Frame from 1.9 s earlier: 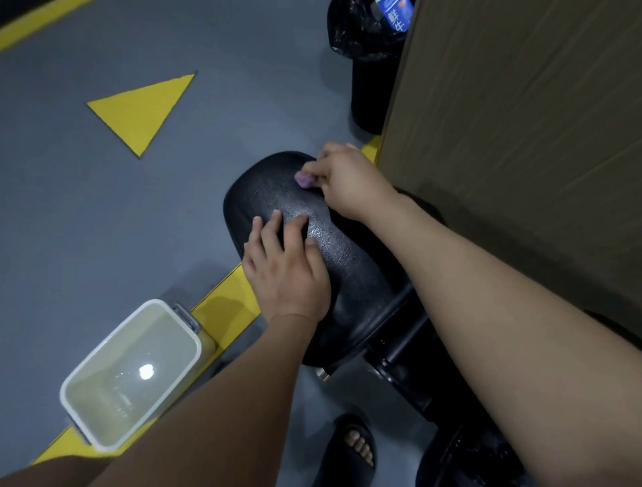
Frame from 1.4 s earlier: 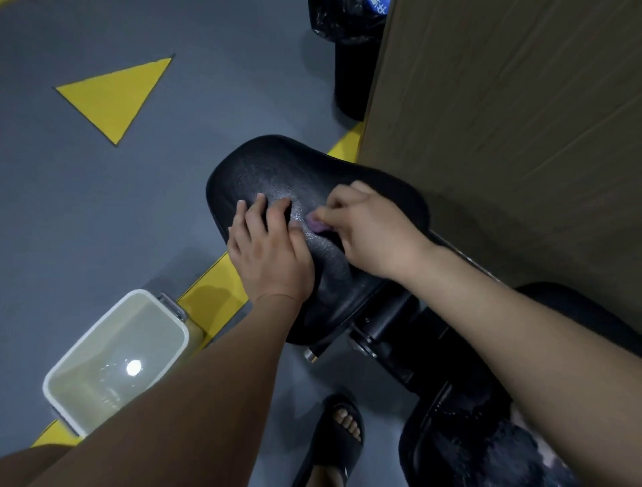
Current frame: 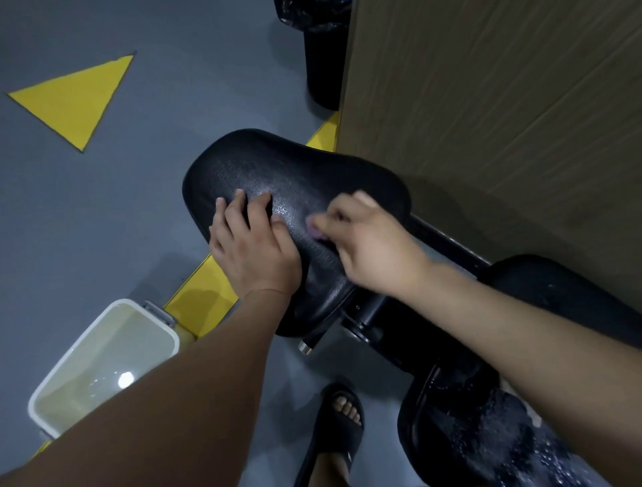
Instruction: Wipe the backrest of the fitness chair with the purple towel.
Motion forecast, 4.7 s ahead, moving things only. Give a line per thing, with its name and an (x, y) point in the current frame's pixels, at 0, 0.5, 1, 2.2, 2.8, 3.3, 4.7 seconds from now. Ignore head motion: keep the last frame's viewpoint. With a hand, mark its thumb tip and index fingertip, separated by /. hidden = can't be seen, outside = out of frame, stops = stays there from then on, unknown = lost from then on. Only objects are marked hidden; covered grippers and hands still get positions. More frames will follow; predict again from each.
small purple towel: (315, 227) (334, 293) (335, 281) (282, 273) (265, 264) (253, 231) (218, 200)
left hand: (273, 218)/(264, 198) (273, 220)/(262, 198) (272, 221)/(263, 198) (235, 259)/(212, 224) (250, 282)/(214, 216) (254, 281)/(206, 211) (252, 283)/(196, 207)
right hand: (337, 230)/(313, 227) (351, 303)/(325, 288) (352, 296)/(345, 279) (311, 277)/(288, 280) (271, 253)/(269, 253) (261, 225)/(253, 225) (242, 194)/(217, 193)

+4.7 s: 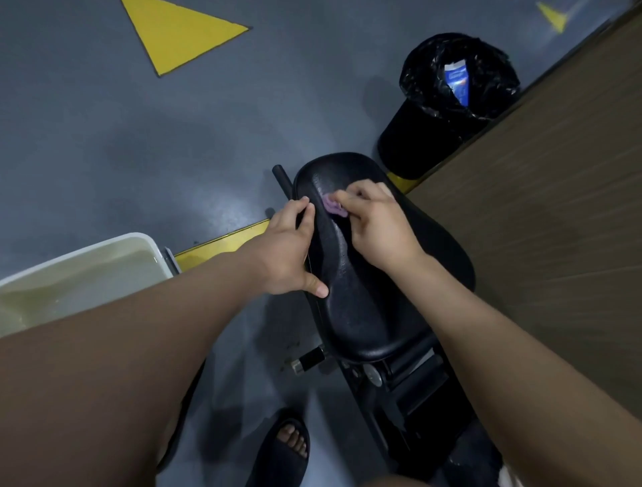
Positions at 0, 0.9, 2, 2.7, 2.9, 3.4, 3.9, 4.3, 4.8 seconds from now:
small purple towel: (334, 205) (318, 155) (397, 183) (341, 213) (333, 190) (315, 215) (296, 229) (314, 310) (311, 206)
left hand: (327, 290)/(306, 199) (326, 288)/(307, 196) (327, 288)/(305, 197) (327, 287)/(307, 196) (326, 288)/(306, 196) (326, 286)/(302, 213) (310, 294)/(269, 245) (250, 286)/(277, 240) (260, 285)/(297, 243)
right hand: (360, 212)/(336, 198) (337, 157)/(313, 163) (415, 196)/(395, 184) (369, 222)/(337, 209) (351, 192)/(327, 191) (338, 214)/(316, 215) (318, 225)/(299, 227) (348, 310)/(319, 310) (330, 208)/(306, 203)

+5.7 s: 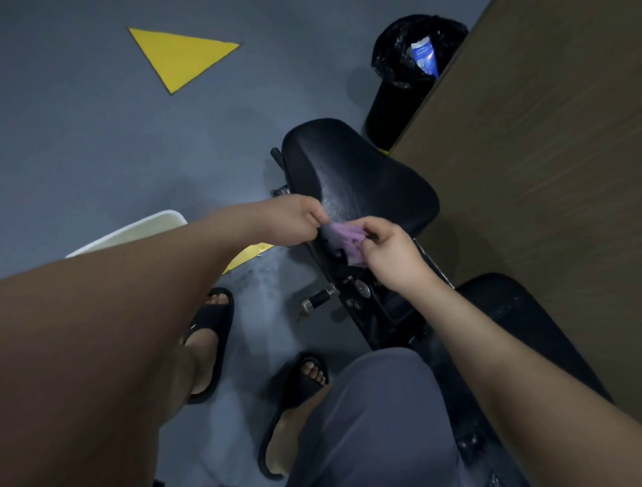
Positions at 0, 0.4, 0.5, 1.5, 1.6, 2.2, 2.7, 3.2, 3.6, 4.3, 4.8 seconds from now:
small purple towel: (346, 241) (327, 224) (315, 220) (309, 202) (309, 199) (297, 201) (288, 168) (281, 175) (286, 157) (311, 136) (305, 151)
left hand: (312, 233)/(327, 226) (322, 216)/(315, 216) (305, 212)/(302, 211) (314, 203)/(310, 207) (311, 200)/(309, 204) (298, 199)/(294, 205) (286, 168)/(281, 172) (284, 176)/(282, 184) (291, 160)/(284, 154) (312, 151)/(315, 155) (305, 164)/(313, 161)
right hand: (362, 240)/(342, 231) (334, 222)/(336, 223) (328, 226)/(330, 229) (332, 204)/(343, 195) (332, 203)/(343, 192) stops

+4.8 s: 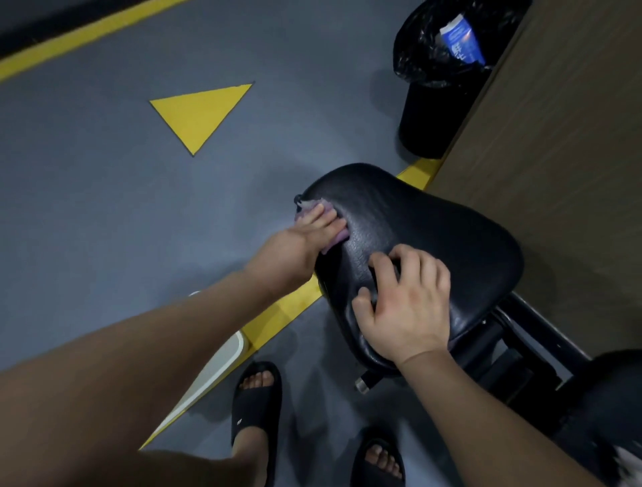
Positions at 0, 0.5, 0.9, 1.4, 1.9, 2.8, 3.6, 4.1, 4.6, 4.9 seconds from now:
small purple towel: (323, 222) (309, 204) (309, 211) (309, 220) (308, 229) (337, 164) (376, 165) (340, 173) (369, 161) (390, 172)
left hand: (325, 240)/(335, 229) (313, 210)/(309, 198) (318, 173)/(326, 185) (297, 204)/(308, 212) (307, 220)/(310, 215) (335, 157)/(329, 168) (382, 168)/(376, 170) (339, 168)/(339, 183) (379, 163)/(367, 174) (390, 171)/(387, 182)
right hand: (367, 287)/(380, 261) (367, 287)/(380, 261) (367, 286)/(381, 259) (367, 286)/(380, 261) (368, 287)/(382, 263) (368, 289)/(381, 264) (368, 288)/(380, 261) (378, 291)/(383, 274) (427, 276)/(443, 249) (424, 277)/(441, 249)

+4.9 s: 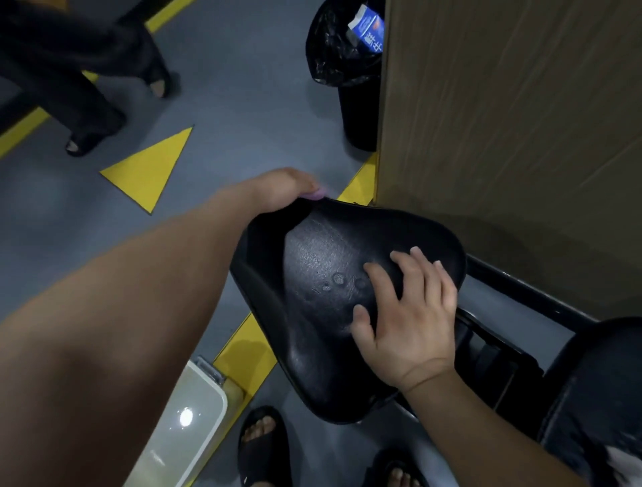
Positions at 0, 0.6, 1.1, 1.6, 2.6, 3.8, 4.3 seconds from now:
small purple towel: (315, 194) (332, 200) (387, 207) (301, 202) (351, 293) (312, 325) (353, 389)
left hand: (315, 193)/(316, 204) (340, 196)/(321, 207) (389, 199)/(376, 208) (294, 204)/(304, 187) (340, 311)/(345, 265) (309, 344)/(292, 301) (359, 419)/(339, 369)
right hand: (362, 304)/(375, 267) (362, 305)/(374, 266) (366, 306)/(377, 268) (366, 307)/(378, 269) (372, 306)/(382, 274) (376, 310)/(383, 283) (375, 309)/(384, 285)

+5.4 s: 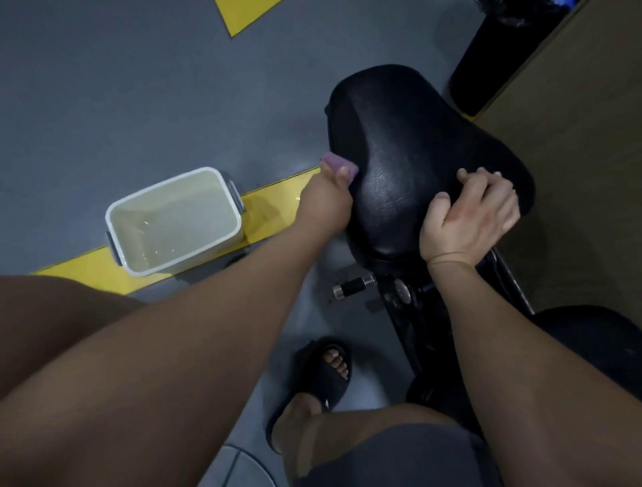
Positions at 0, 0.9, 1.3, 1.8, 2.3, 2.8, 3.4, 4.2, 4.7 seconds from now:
small purple towel: (340, 167) (359, 258) (397, 284) (418, 314) (485, 267) (444, 216) (493, 161) (513, 249) (508, 235)
left hand: (336, 168)/(334, 177) (358, 261)/(375, 277) (394, 275)/(398, 291) (397, 298)/(420, 323) (380, 208)/(390, 215) (395, 233)/(410, 167) stops
right hand: (447, 197)/(466, 187) (446, 196)/(466, 185) (447, 192)/(463, 178) (434, 269)/(415, 276) (483, 261)/(507, 278) (445, 238)/(437, 214) (482, 179)/(480, 153) (504, 257)/(518, 244) (500, 246)/(516, 232)

